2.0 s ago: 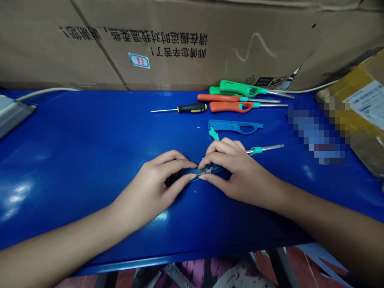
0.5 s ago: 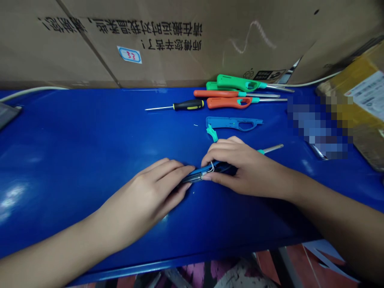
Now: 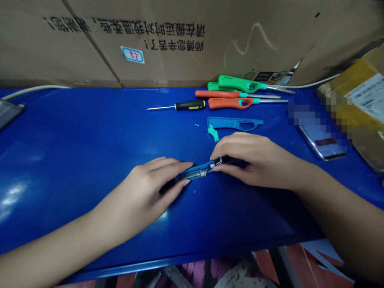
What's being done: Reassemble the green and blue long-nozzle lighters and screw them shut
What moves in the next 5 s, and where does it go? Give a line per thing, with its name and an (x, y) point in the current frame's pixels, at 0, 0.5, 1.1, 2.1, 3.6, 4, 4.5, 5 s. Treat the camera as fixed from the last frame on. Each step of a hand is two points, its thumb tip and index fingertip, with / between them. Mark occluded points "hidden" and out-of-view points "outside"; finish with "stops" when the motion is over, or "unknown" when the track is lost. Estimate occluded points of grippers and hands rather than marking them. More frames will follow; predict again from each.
blue lighter casing half: (198, 169) (201, 169) (208, 168) (207, 170) (206, 166) (206, 165) (206, 165) (201, 160)
metal lighter nozzle with green collar and wires: hidden hidden (296, 208) (295, 210) (290, 220) (288, 218) (282, 224) (284, 221)
left hand: (188, 182)/(200, 168) (188, 179)/(197, 165) (190, 178)/(197, 165) (194, 176)/(199, 161) (196, 172)/(200, 154) (196, 170)/(199, 152) (192, 167)/(194, 147) (186, 171)/(194, 164)
right hand: (218, 168)/(213, 166) (214, 150)/(208, 149) (214, 182)/(211, 172) (210, 184)/(204, 173) (208, 178)/(215, 182) (207, 178)/(216, 181) (208, 177)/(218, 182) (208, 164)/(212, 174)

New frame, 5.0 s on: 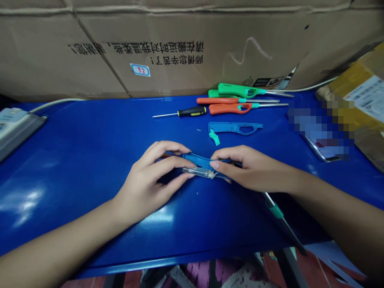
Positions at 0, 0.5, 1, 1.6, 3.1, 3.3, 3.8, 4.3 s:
blue lighter casing half: (203, 162) (194, 163) (198, 165) (197, 170) (199, 170) (194, 173) (198, 174) (198, 170)
clear lighter fuel tank: (199, 171) (198, 177) (195, 167) (192, 172) (196, 176) (190, 178) (194, 176) (195, 176)
metal lighter nozzle with green collar and wires: (282, 219) (273, 225) (274, 226) (285, 213) (266, 151) (265, 154) stops
left hand: (189, 173)/(196, 167) (186, 178)/(190, 183) (191, 174)/(196, 150) (194, 181)/(198, 162) (193, 177)/(192, 172) (193, 188)/(193, 170) (192, 187)/(197, 176) (193, 185)/(197, 175)
right hand: (209, 166)/(214, 176) (206, 184)/(204, 179) (208, 175)/(208, 173) (207, 178)/(197, 169) (211, 177)/(206, 176) (210, 175)/(203, 176) (210, 177)/(202, 175) (213, 171)/(203, 167)

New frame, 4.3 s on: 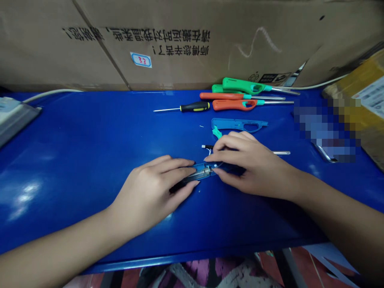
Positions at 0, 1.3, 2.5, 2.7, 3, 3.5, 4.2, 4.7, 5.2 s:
left hand: (195, 183)/(199, 173) (198, 175)/(197, 173) (197, 175)/(198, 172) (198, 176)/(199, 172) (196, 177)/(202, 173) (194, 183)/(199, 170) stops
right hand: (216, 170)/(206, 165) (217, 173)/(216, 176) (212, 176)/(208, 171) (211, 178)/(206, 172) (212, 177)/(206, 177) (213, 177)/(207, 177) (210, 176)/(203, 178) stops

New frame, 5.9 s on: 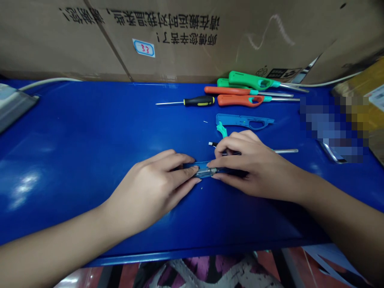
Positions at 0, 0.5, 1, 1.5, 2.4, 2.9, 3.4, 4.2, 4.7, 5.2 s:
blue lighter casing half: (203, 166) (206, 167) (205, 167) (205, 166) (205, 167) (206, 175) (207, 167) (208, 167) (204, 170) (203, 171)
left hand: (196, 182)/(200, 173) (197, 183)/(201, 173) (198, 183)/(201, 174) (197, 183)/(200, 174) (199, 182)/(202, 171) (199, 175)/(201, 168) (197, 181)/(206, 173) (200, 184)/(212, 173) (196, 180)/(205, 160) (197, 180)/(207, 166)
right hand: (218, 173)/(210, 171) (218, 172)/(215, 164) (218, 174)/(214, 171) (218, 173)/(215, 171) (219, 171)/(214, 167) (217, 171)/(216, 170) (218, 170)/(216, 172) (215, 180)/(210, 175) (219, 172)/(212, 167) (217, 175)/(209, 170)

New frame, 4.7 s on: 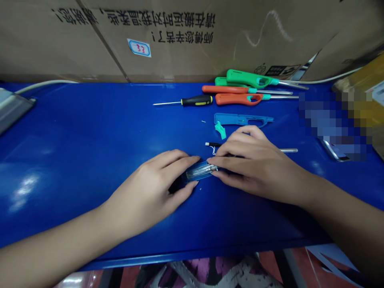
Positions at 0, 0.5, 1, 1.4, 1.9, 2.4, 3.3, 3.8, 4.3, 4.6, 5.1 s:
blue lighter casing half: (202, 170) (201, 172) (201, 171) (202, 172) (201, 169) (202, 171) (202, 171) (202, 171) (202, 171) (207, 165) (210, 162)
left hand: (194, 181)/(203, 161) (195, 181)/(205, 167) (196, 185)/(203, 172) (198, 179)/(204, 170) (197, 181)/(202, 162) (198, 182)/(203, 166) (200, 182)/(206, 167) stops
right hand: (217, 172)/(210, 167) (215, 175)/(208, 171) (217, 173)/(214, 177) (216, 174)/(213, 176) (215, 173)/(212, 173) (215, 174)/(216, 176) (212, 177)/(215, 177) (210, 175)/(214, 178) (211, 176)/(213, 177) (214, 170)/(208, 165) (225, 166)/(222, 163)

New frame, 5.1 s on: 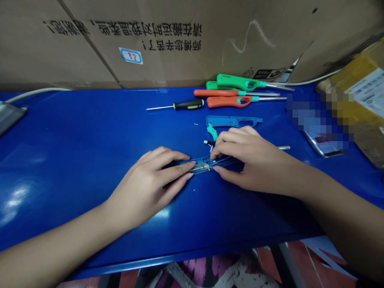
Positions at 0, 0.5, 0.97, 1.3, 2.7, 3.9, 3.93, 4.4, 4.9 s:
blue lighter casing half: (203, 163) (203, 164) (204, 165) (205, 166) (206, 170) (201, 173) stops
clear lighter fuel tank: (197, 168) (199, 169) (200, 170) (200, 171) (200, 177) stops
left hand: (188, 178)/(199, 166) (191, 179)/(199, 169) (192, 179)/(201, 169) (191, 181)/(201, 171) (196, 183)/(206, 175) (192, 184)/(202, 177) stops
right hand: (217, 167)/(214, 164) (218, 163)/(220, 171) (222, 165)/(223, 173) (220, 166)/(225, 174) (220, 168)/(222, 178) (212, 180)/(215, 174) (212, 180)/(215, 174) (211, 180)/(216, 174) (210, 184)/(216, 175)

